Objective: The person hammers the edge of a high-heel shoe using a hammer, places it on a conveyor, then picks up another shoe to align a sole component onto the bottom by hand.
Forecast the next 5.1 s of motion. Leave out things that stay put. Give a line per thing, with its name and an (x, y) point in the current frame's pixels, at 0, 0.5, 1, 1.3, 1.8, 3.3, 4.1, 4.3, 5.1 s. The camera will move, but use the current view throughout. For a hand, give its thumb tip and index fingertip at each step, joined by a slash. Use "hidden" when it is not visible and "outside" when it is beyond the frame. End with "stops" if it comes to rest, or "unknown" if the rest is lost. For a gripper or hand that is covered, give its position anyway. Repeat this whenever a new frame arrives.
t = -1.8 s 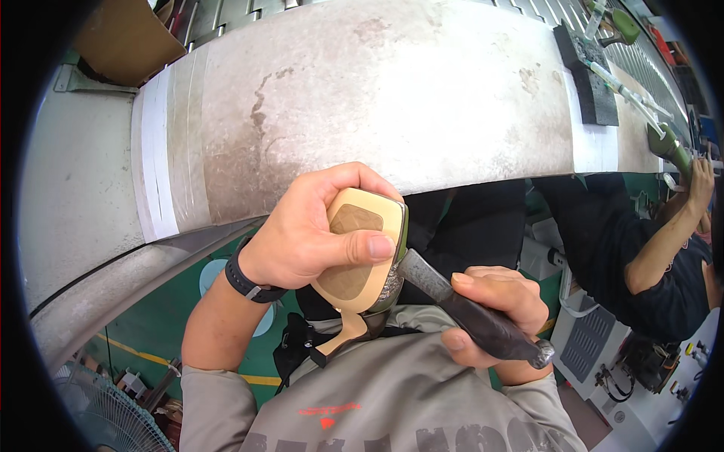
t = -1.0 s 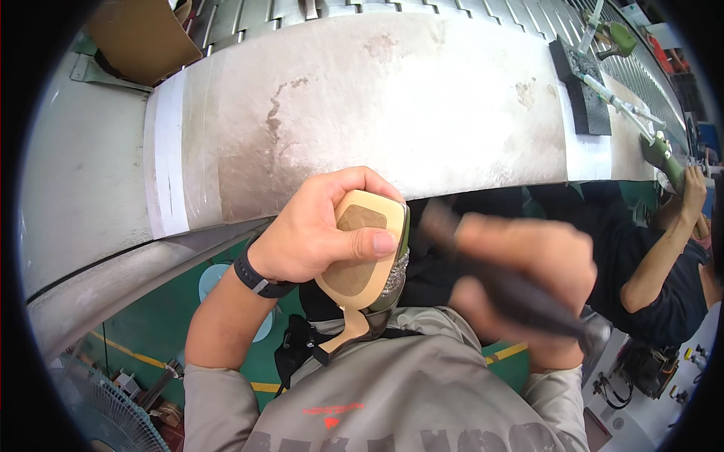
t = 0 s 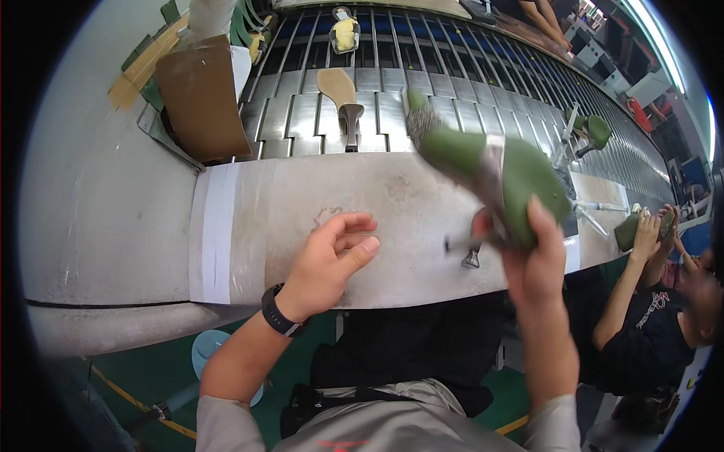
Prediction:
green high-heel shoe with tan sole: (492, 169) (464, 94) (481, 96) stops
shoe upper on green last: (344, 32) (344, 32) (344, 32) (343, 28) (321, 96) (312, 213) (368, 262) (396, 303) (385, 350)
tan sole with metallic heel: (342, 102) (338, 91) (428, 109) (430, 120) (425, 143) (421, 179) (458, 319) (457, 370) (404, 397)
left hand: (368, 232)/(365, 207) (360, 130)/(344, 117) (373, 51)/(347, 35) (355, 45)/(325, 28) (307, 143)/(288, 95) (220, 122)/(295, 98) (312, 140)/(380, 130) (370, 224)/(420, 177) (406, 449)/(452, 290)
right hand: (530, 199)/(508, 176) (480, 105)/(506, 86) (415, 173)/(413, 145) (408, 179)/(415, 161) (408, 173)/(410, 174) (418, 213)/(426, 231) (445, 342)/(432, 325) (434, 380)/(409, 359) (399, 398)/(384, 405)

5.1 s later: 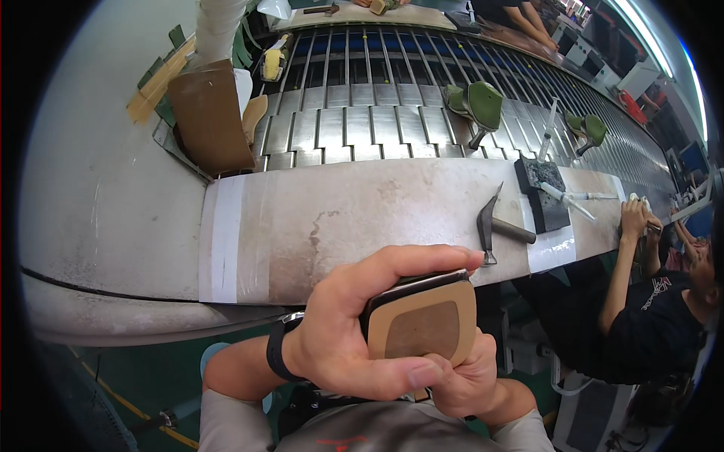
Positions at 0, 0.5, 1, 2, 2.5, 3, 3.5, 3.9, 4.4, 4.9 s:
shoe upper on green last: (407, 296) (412, 293) (422, 288) (412, 236) (339, 277) (323, 268) (326, 210) (347, 229) (332, 233) (319, 177)
tan sole with metallic heel: (424, 330) (431, 341) (444, 328) (454, 261) (349, 332) (294, 331) (309, 249) (394, 227) (366, 219) (328, 202)
left hand: (430, 379)/(454, 251) (418, 344)/(447, 251) (443, 328)/(467, 239) (428, 254)/(453, 154) (295, 291)/(347, 247) (267, 274)/(265, 258) (310, 139)/(323, 149) (375, 105)/(401, 93) (357, 107)/(386, 91) (315, 113)/(350, 91)
right hand: (418, 354)/(405, 366) (417, 356)/(407, 373) (440, 345)/(410, 339) (468, 254)/(429, 261) (358, 356)/(374, 357) (315, 361)/(341, 363) (340, 280)/(352, 301) (414, 232)/(384, 258) (378, 234)/(354, 261) (337, 243)/(332, 269)

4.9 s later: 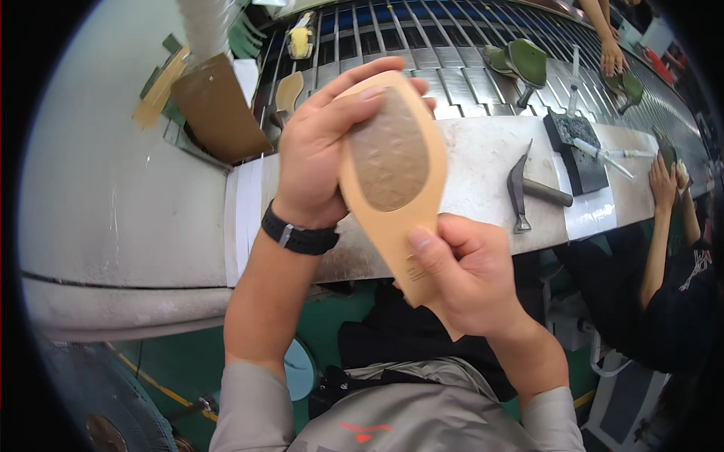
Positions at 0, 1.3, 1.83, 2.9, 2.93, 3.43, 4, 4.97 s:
shoe upper on green last: (379, 158) (417, 251) (411, 224) (406, 225) (408, 228) (416, 235) (420, 237) (422, 240)
tan sole with metallic heel: (396, 186) (435, 241) (438, 223) (433, 222) (436, 222) (444, 220) (450, 222) (454, 222)
left hand: (366, 88)/(398, 59) (370, 135)/(415, 161) (384, 137)/(441, 168) (428, 136)/(431, 152) (431, 129)/(434, 148) (437, 127)/(446, 150) (435, 132)/(438, 146) (433, 127)/(443, 140)
right hand: (410, 230)/(404, 255) (476, 305)/(479, 274) (438, 226)/(450, 195) (422, 187)/(433, 163) (426, 181)/(439, 158) (443, 167)/(471, 182) (440, 200)/(455, 184) (430, 201)/(434, 189)

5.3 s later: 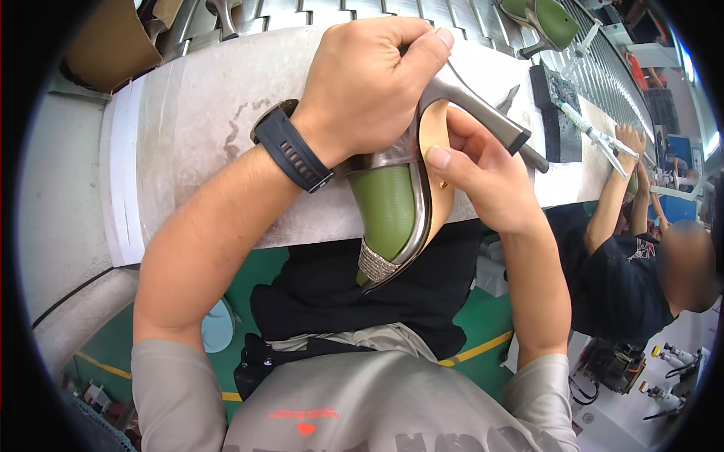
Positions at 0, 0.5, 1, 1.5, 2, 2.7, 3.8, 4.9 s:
shoe upper on green last: (387, 184) (384, 185) (382, 176) (356, 140) (346, 160) (326, 147) (367, 141) (355, 145)
tan sole with metallic heel: (438, 164) (435, 161) (430, 171) (355, 195) (339, 203) (326, 220) (347, 197) (371, 220)
left hand: (441, 36)/(435, 53) (441, 37)/(437, 52) (443, 56)/(427, 44) (343, 226)/(319, 136) (348, 229)/(330, 138) (348, 225)/(330, 156) (348, 220)/(349, 130) (360, 220)/(367, 155)
right hand: (417, 150)/(410, 107) (421, 180)/(425, 111) (399, 123)/(394, 100) (381, 190)/(380, 104) (353, 207)/(358, 127) (348, 200)/(371, 176) (369, 191)/(378, 110) (386, 188)/(387, 134)

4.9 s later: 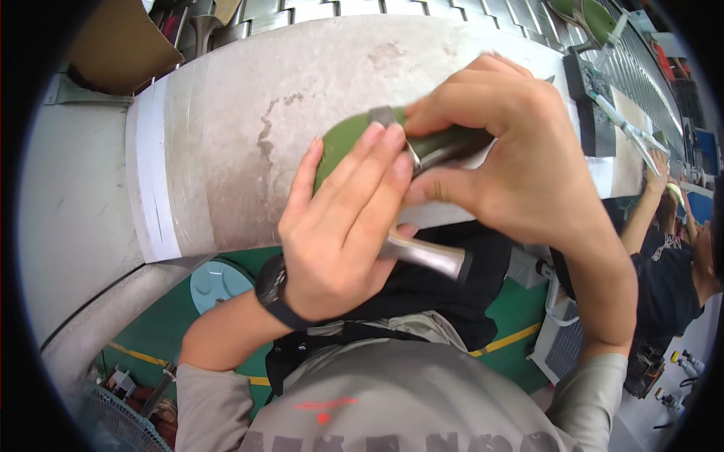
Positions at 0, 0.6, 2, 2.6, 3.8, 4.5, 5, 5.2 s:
dark cobbler's hammer: (555, 128) (555, 128) (531, 150) (549, 192) (581, 113) (576, 151) (542, 217) (477, 270)
shoe upper on green last: (396, 138) (409, 137) (441, 129) (422, 135) (431, 133) (430, 140) (425, 142) (431, 138)
tan sole with metallic heel: (413, 215) (415, 206) (461, 155) (453, 142) (464, 114) (462, 128) (456, 131) (458, 143)
left hand: (400, 214)/(409, 148) (404, 202)/(398, 132) (455, 158)/(444, 69) (450, 130)/(428, 76) (451, 196)/(439, 60) (438, 185)/(442, 61) (429, 186)/(440, 60) (423, 183)/(436, 58)
right hand: (428, 182)/(429, 126) (425, 201)/(431, 124) (520, 160)/(563, 111) (507, 180)/(498, 150) (522, 134)/(512, 101) (508, 176)/(498, 130) (465, 213)/(479, 163) (421, 239)/(450, 192)

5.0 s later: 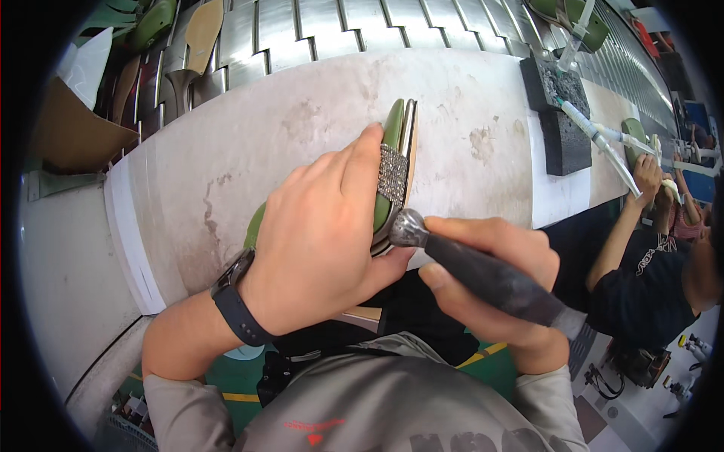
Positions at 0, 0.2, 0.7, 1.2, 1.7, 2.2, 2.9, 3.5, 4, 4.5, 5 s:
dark cobbler's hammer: (489, 275) (433, 321) (409, 326) (390, 341) (404, 331) (407, 337) (382, 356) (509, 199) (507, 141) outside outside
shoe upper on green last: (379, 203) (384, 198) (355, 209) (356, 211) (348, 225) (345, 229) (349, 217) (375, 195) (155, 231) (364, 342) (269, 365)
tan sole with metallic heel: (408, 186) (411, 199) (359, 257) (356, 262) (348, 266) (344, 270) (346, 260) (388, 212) (254, 254) (467, 346) (316, 327)
left hand: (391, 239)/(383, 118) (385, 237)/(379, 117) (352, 233)/(350, 158) (358, 240)/(347, 166) (340, 221)/(343, 165) (335, 218)/(339, 167) (337, 210)/(338, 164) (386, 232)/(369, 120) (398, 339)/outside (436, 322)/(561, 277) (397, 392)/(357, 445)
right hand: (420, 270)/(427, 224) (385, 293)/(406, 250) (375, 295)/(384, 260) (360, 313)/(355, 283) (370, 299)/(379, 268) (368, 302)/(371, 272) (354, 313)/(343, 287) (466, 180)/(451, 161) (465, 121)/(455, 101) outside outside/(423, 440)

